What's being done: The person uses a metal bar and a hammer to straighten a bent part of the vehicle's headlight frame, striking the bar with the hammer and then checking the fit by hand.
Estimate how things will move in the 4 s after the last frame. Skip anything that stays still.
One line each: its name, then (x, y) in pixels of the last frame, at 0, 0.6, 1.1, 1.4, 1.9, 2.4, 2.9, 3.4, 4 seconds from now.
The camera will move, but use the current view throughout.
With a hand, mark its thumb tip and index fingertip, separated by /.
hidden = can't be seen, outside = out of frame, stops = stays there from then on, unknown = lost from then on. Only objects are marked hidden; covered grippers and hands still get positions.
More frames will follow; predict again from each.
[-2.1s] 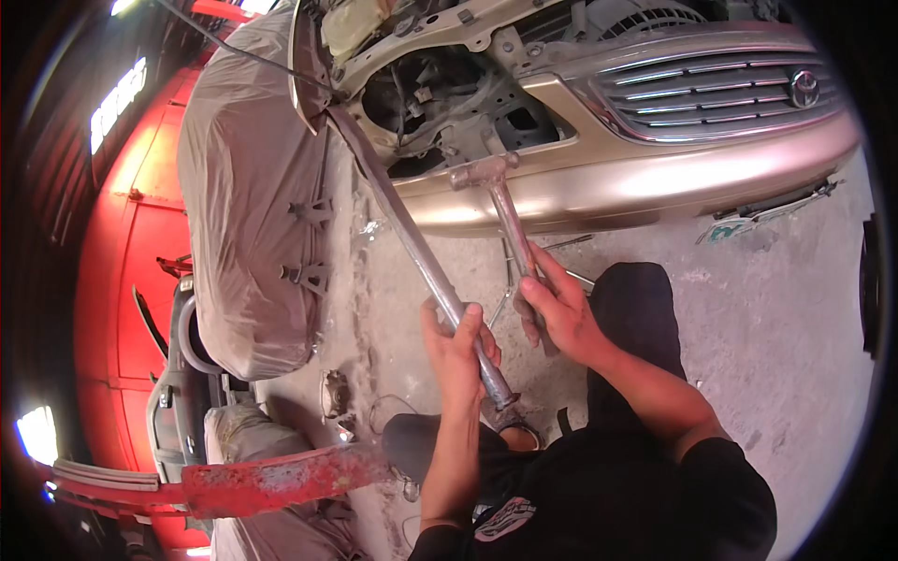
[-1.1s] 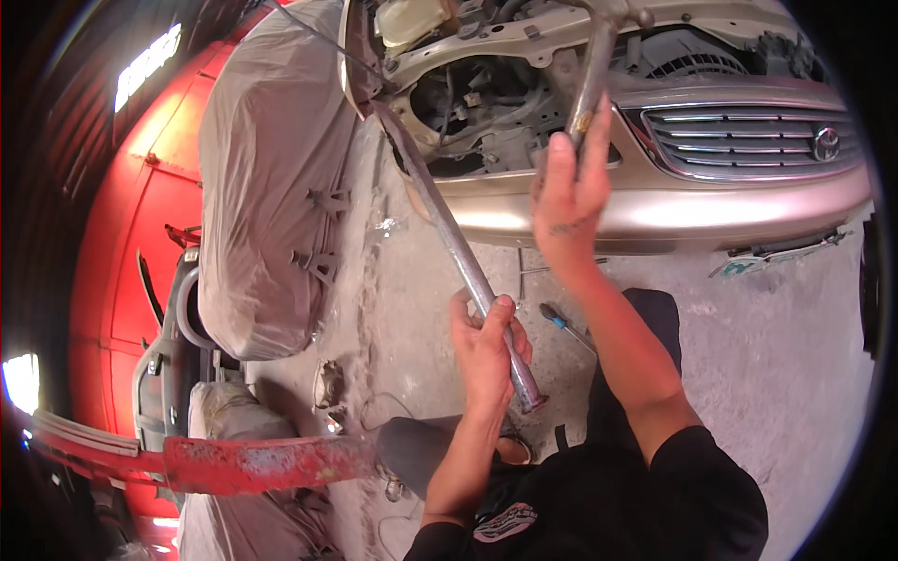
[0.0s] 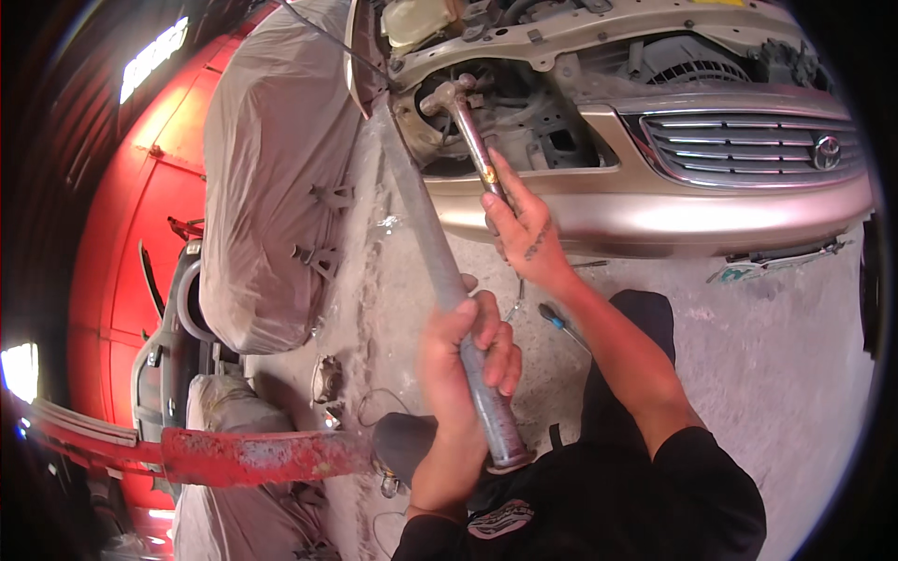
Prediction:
long metal pry bar: (436, 259) (440, 247) (446, 248) (459, 246) (452, 247) (451, 249) (474, 254) (473, 240) (453, 254)
ball-peen hammer: (477, 149) (470, 111) (524, 85) (472, 142) (487, 149) (450, 119) (531, 171) (506, 164) (457, 204)
left hand: (455, 301)/(472, 281) (454, 268)/(474, 258) (462, 270)/(482, 266) (487, 270)/(505, 259) (469, 271)/(487, 260) (479, 268)/(494, 260) (502, 286)/(511, 274) (508, 271)/(519, 264) (489, 288)/(471, 278)
right hand: (484, 201)/(491, 153) (463, 141)/(477, 99) (475, 124)/(490, 80) (477, 183)/(481, 138) (498, 193)/(501, 144) (464, 150)/(462, 106) (536, 230)/(540, 179) (518, 218)/(514, 175) (462, 251)/(461, 204)

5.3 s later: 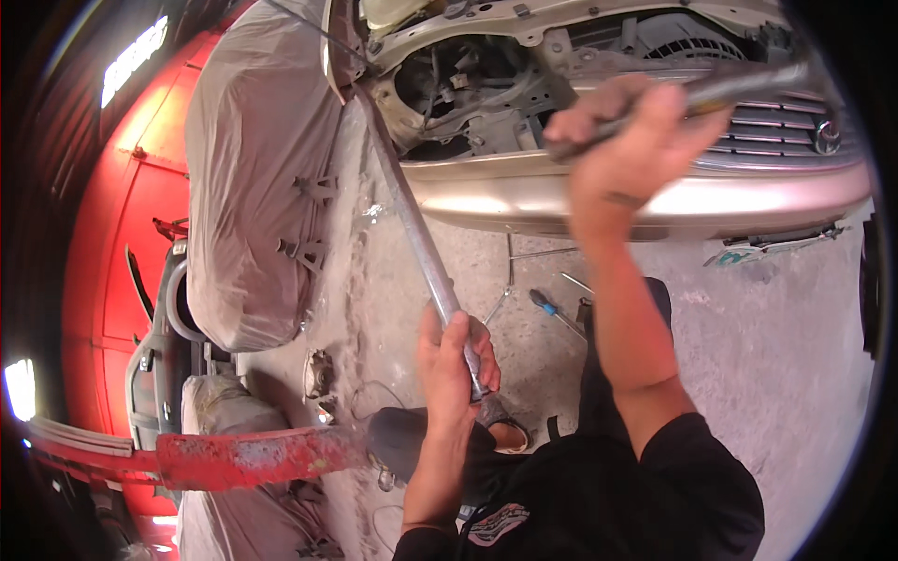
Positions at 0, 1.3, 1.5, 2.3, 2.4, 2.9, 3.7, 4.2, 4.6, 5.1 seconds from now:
long metal pry bar: (420, 245) (422, 241) (417, 239) (437, 234) (434, 234) (425, 243) (434, 239) (433, 232) (435, 237) (417, 299)
ball-peen hammer: (702, 97) (734, 122) (428, 162) (465, 135) (461, 139) (701, 108) (494, 143) (456, 126) (587, 37) (334, 197)
left hand: (460, 311)/(456, 290) (466, 306)/(462, 305) (468, 295)/(463, 290) (484, 312)/(476, 309) (481, 310)/(473, 307) (468, 314)/(462, 303) (483, 314)/(476, 310) (477, 298)/(471, 295) (480, 297)/(475, 294) (457, 346)/(446, 323)
right hand: (604, 84)/(614, 57) (647, 113)/(646, 73) (440, 197)/(434, 173) (464, 160)/(454, 168) (460, 160)/(448, 167) (680, 77)/(631, 71) (490, 182)/(495, 204) (450, 154)/(447, 172) (576, 45)/(560, 72) (371, 234)/(391, 241)

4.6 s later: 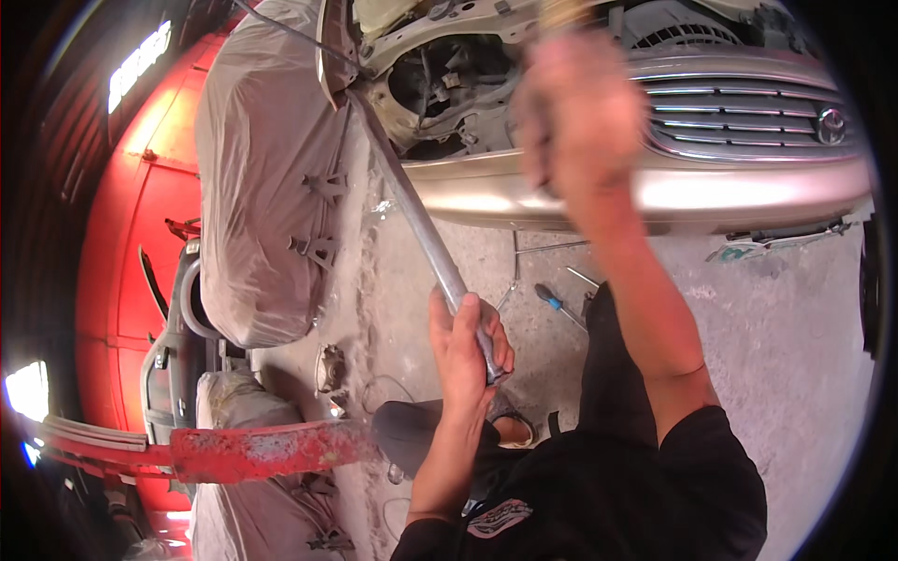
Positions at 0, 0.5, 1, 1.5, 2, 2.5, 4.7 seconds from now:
long metal pry bar: (427, 234) (414, 295) (428, 237) (426, 230) (428, 236) (423, 244) (420, 231)
ball-peen hammer: (561, 28) (324, 200) (505, 134) (456, 115) (603, 28) (435, 108) (421, 117)
left hand: (472, 293)/(468, 290) (452, 341)/(444, 318) (477, 322)/(468, 298) (475, 296)/(467, 269) (473, 299)/(468, 275) (475, 316)/(466, 297) (466, 291)/(459, 287)
right hand: (548, 37)/(536, 66) (360, 235)/(382, 240) (498, 193)/(499, 195) (454, 151)/(459, 167) (583, 63)/(560, 73) (454, 175)/(469, 178) (436, 143)/(445, 160)

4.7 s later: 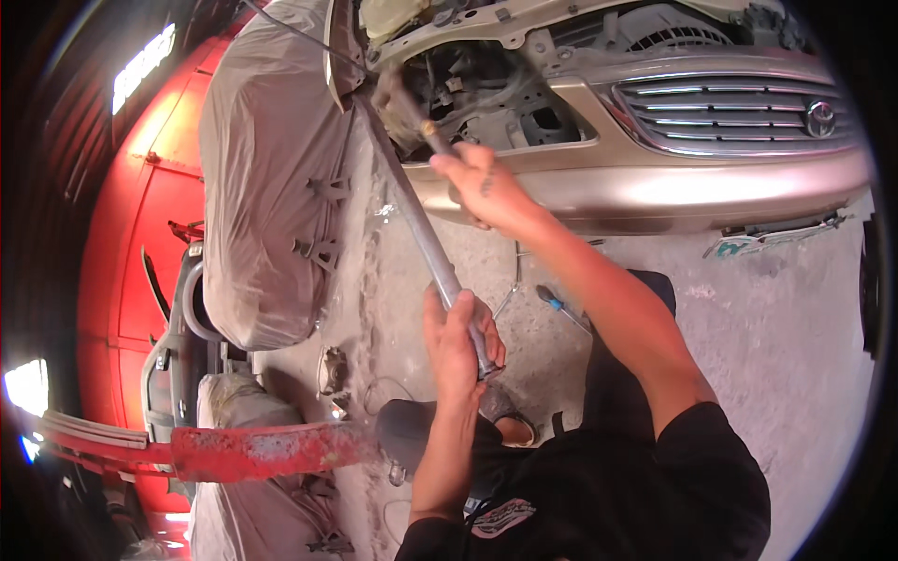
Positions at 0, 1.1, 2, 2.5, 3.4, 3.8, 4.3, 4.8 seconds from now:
long metal pry bar: (424, 233) (472, 243) (446, 206) (439, 200) (461, 180) (463, 174) (469, 172) (459, 182)
ball-peen hammer: (424, 126) (461, 81) (485, 72) (489, 72) (496, 77) (488, 83) (482, 88) (483, 88)
left hand: (468, 289)/(461, 286) (529, 338)/(503, 309) (495, 315)/(482, 284) (484, 309)/(464, 276) (515, 290)/(494, 256) (524, 276)/(498, 247) (542, 264)/(528, 247) (522, 261)/(516, 244)
right hand: (438, 151)/(447, 167) (479, 122)/(489, 124) (501, 113)/(522, 117) (503, 113)/(523, 116) (509, 118)/(524, 118) (502, 128)/(517, 128) (495, 134)/(515, 134) (493, 131)/(513, 130)

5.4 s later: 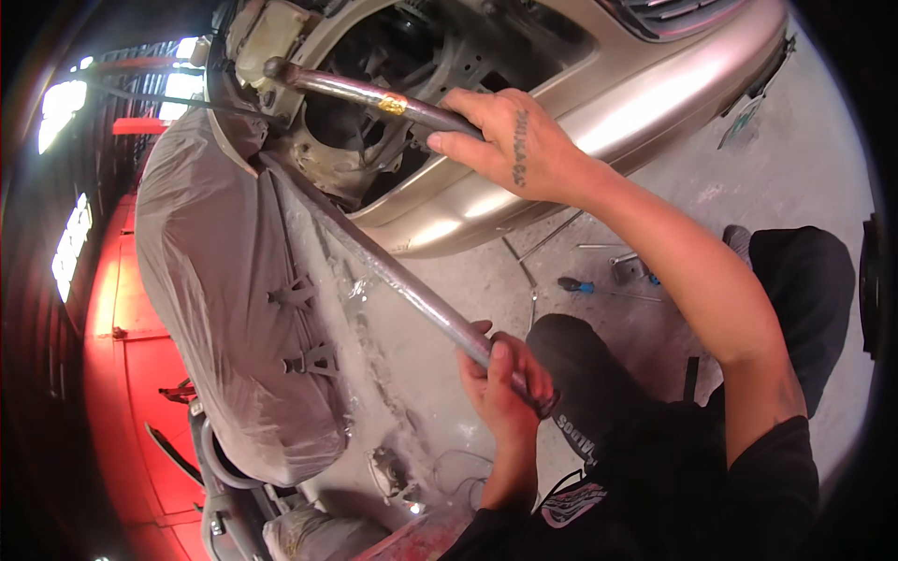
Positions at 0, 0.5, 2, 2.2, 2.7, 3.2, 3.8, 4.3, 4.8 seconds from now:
long metal pry bar: (393, 273) (409, 276) (425, 236) (434, 238) (394, 296) (389, 297) (393, 270) (410, 259) (424, 262)
ball-peen hammer: (379, 101) (373, 103) (401, 84) (395, 93) (386, 93) (401, 83) (563, 169) (684, 314) hidden
left hand: (502, 342)/(486, 322) (532, 341)/(511, 324) (566, 260)/(542, 240) (564, 264)/(541, 243) (472, 363)/(481, 324) (440, 350)/(471, 310) (470, 309)/(506, 293) (490, 302)/(528, 297) (472, 264)/(497, 252)
right hand: (435, 142)/(454, 127) (436, 145)/(449, 135) (444, 129)/(466, 125) (439, 132)/(458, 122) (439, 140)/(461, 129) (446, 131)/(457, 121) (602, 249)/(610, 223) (693, 333)/(698, 323) (544, 370)/(519, 289)

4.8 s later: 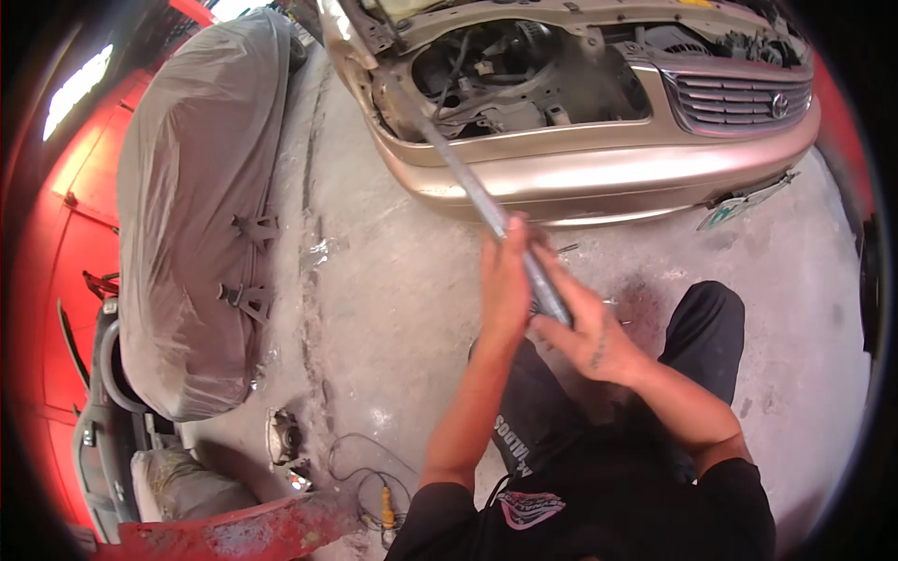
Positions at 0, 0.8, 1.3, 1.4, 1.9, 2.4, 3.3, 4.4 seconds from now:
long metal pry bar: (477, 196) (453, 196) (483, 198) (486, 183) (467, 167) (477, 160) (504, 139) (513, 133)
left hand: (515, 214)/(529, 219) (453, 189)/(464, 186) (427, 132)/(444, 130) (444, 126)/(463, 123) (443, 133)/(459, 135) (446, 121)/(463, 145) (469, 141)/(467, 136) (467, 138)/(468, 138)
right hand: (541, 319)/(544, 246) (510, 345)/(515, 252) (546, 324)/(542, 250) (552, 326)/(554, 255) (534, 313)/(556, 255) (557, 294)/(552, 227) (596, 274)/(576, 200) (612, 250)/(586, 188)

